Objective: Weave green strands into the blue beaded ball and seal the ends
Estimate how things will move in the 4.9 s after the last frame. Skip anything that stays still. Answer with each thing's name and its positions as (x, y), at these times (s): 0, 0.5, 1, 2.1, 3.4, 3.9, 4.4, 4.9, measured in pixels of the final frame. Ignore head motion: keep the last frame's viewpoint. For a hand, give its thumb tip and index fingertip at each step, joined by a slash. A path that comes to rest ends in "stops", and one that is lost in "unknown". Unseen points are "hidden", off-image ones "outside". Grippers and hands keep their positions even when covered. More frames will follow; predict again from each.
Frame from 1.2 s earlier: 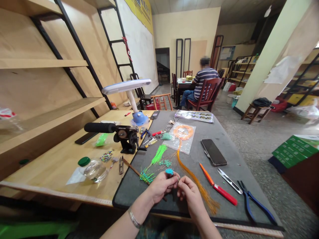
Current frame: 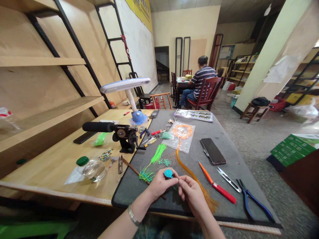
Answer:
thin green strand: (175, 188) (176, 188) hidden (181, 181) (182, 181) (181, 181) (181, 180) (180, 177)
right hand: (179, 178)/(177, 182) (179, 179)/(178, 182) (180, 179)/(179, 181) (182, 180)/(184, 187) (183, 179)/(184, 186) (183, 179)/(183, 185) stops

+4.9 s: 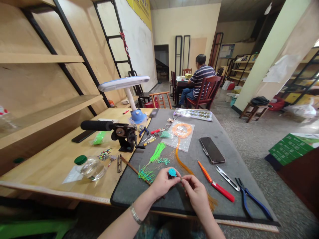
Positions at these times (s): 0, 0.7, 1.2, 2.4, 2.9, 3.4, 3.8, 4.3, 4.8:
blue beaded ball: (172, 173) (167, 162) (179, 184) (170, 173) (169, 174) (175, 182) (175, 183) (170, 171) (172, 174)
left hand: (182, 178)/(180, 178) (172, 163)/(171, 165) (178, 181)/(186, 178) (176, 177)/(177, 176) (177, 176)/(178, 179) (180, 181)/(184, 183) (180, 179)/(181, 180) (182, 173)/(178, 178) (183, 177)/(180, 181)
right hand: (182, 179)/(182, 181) (182, 177)/(184, 183) (184, 175)/(185, 182) (189, 178)/(190, 182) (188, 178)/(188, 182) (182, 178)/(182, 185) (185, 177)/(179, 181) (179, 178)/(181, 184) (183, 177)/(185, 182)

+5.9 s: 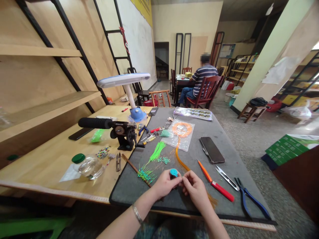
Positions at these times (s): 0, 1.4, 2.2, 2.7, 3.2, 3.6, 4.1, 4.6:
orange-handled awl: (205, 171) (184, 180) (184, 180) (184, 181) (185, 179) (188, 184) (185, 181) (185, 182)
left hand: (184, 177)/(181, 182) (180, 172)/(177, 177) (183, 178)/(181, 181) (181, 175)/(179, 178) (183, 177)/(181, 180) (180, 176)/(178, 179) (181, 177)/(180, 182) (184, 178)/(180, 182)
right hand: (182, 176)/(184, 182) (185, 180)/(182, 183) (185, 182)/(182, 178) (186, 184)/(181, 181) (186, 181)/(182, 178) (188, 185)/(182, 182) (186, 183)/(184, 187) (186, 185)/(185, 189)

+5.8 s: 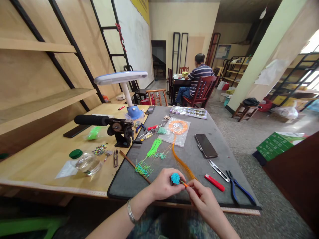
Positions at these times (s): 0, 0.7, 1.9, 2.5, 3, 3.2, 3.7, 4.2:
blue beaded ball: (175, 179) (172, 175) (168, 167) (170, 166) (170, 167) (172, 167) (175, 172) (182, 176)
orange-handled awl: (186, 185) (188, 184) (199, 164) stops
blue-handled pliers: (237, 186) (237, 186) (244, 184) (191, 184) (190, 184) (193, 183) (192, 177) (203, 190)
left hand: (185, 187)/(186, 183) (183, 180)/(182, 182) (181, 170)/(179, 174) (183, 169)/(180, 173) (183, 171)/(180, 174) (184, 172)/(183, 171) (187, 178)/(183, 179) (193, 180)/(192, 177)
right hand: (187, 187)/(186, 193) (189, 185)/(188, 193) (244, 189)/(247, 182) (192, 191)/(190, 180) (190, 192)/(187, 183) (191, 190)/(188, 186) (191, 185)/(189, 183) (199, 196)/(198, 190)

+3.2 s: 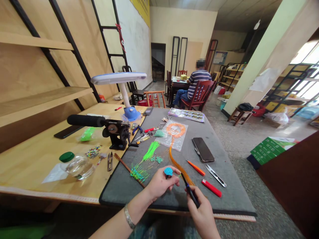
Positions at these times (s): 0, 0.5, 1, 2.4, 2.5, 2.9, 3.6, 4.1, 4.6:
blue beaded ball: (168, 172) (172, 177) (178, 181) (169, 177) (169, 178) (170, 180) (168, 179) (167, 178) (170, 177)
blue-handled pliers: (190, 190) (190, 184) (201, 197) (235, 191) stops
silver thread snips: (216, 175) (216, 175) (216, 175) (192, 186) (186, 188) (182, 188) (185, 190) (211, 170) (217, 176)
red lighter: (212, 188) (212, 188) (212, 188) (212, 188) (212, 188) (212, 188) (212, 188) (212, 188) (204, 186)
left hand: (182, 177)/(180, 175) (185, 184)/(180, 184) (190, 186)/(189, 183) (183, 179)/(179, 182) (182, 180)/(179, 182) (182, 181)/(179, 184) (179, 181)/(179, 186) (178, 180)/(177, 184) (180, 179)/(180, 183)
right hand: (188, 195)/(185, 191) (188, 191)/(186, 188) (196, 202)/(194, 195) (195, 187)/(191, 188) (187, 188)/(184, 191) (184, 186)/(181, 194) (193, 184)/(189, 194) (211, 177)/(210, 175) (202, 182)/(198, 183)

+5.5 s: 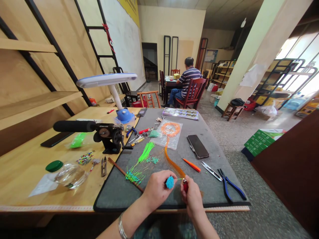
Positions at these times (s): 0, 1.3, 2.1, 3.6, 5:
blue beaded ball: (169, 183) (168, 181) (165, 178) (163, 174) (165, 177)
red lighter: (185, 185) (190, 184) hidden (208, 182) (208, 182)
left hand: (175, 180)/(177, 183) (175, 179)/(176, 183) (173, 178)/(173, 176) (172, 178)/(173, 178) (172, 179)/(172, 182)
right hand: (185, 174)/(182, 189) (191, 171)/(186, 187) (192, 181)/(192, 170) (179, 182)/(176, 179) (176, 180)/(173, 181)

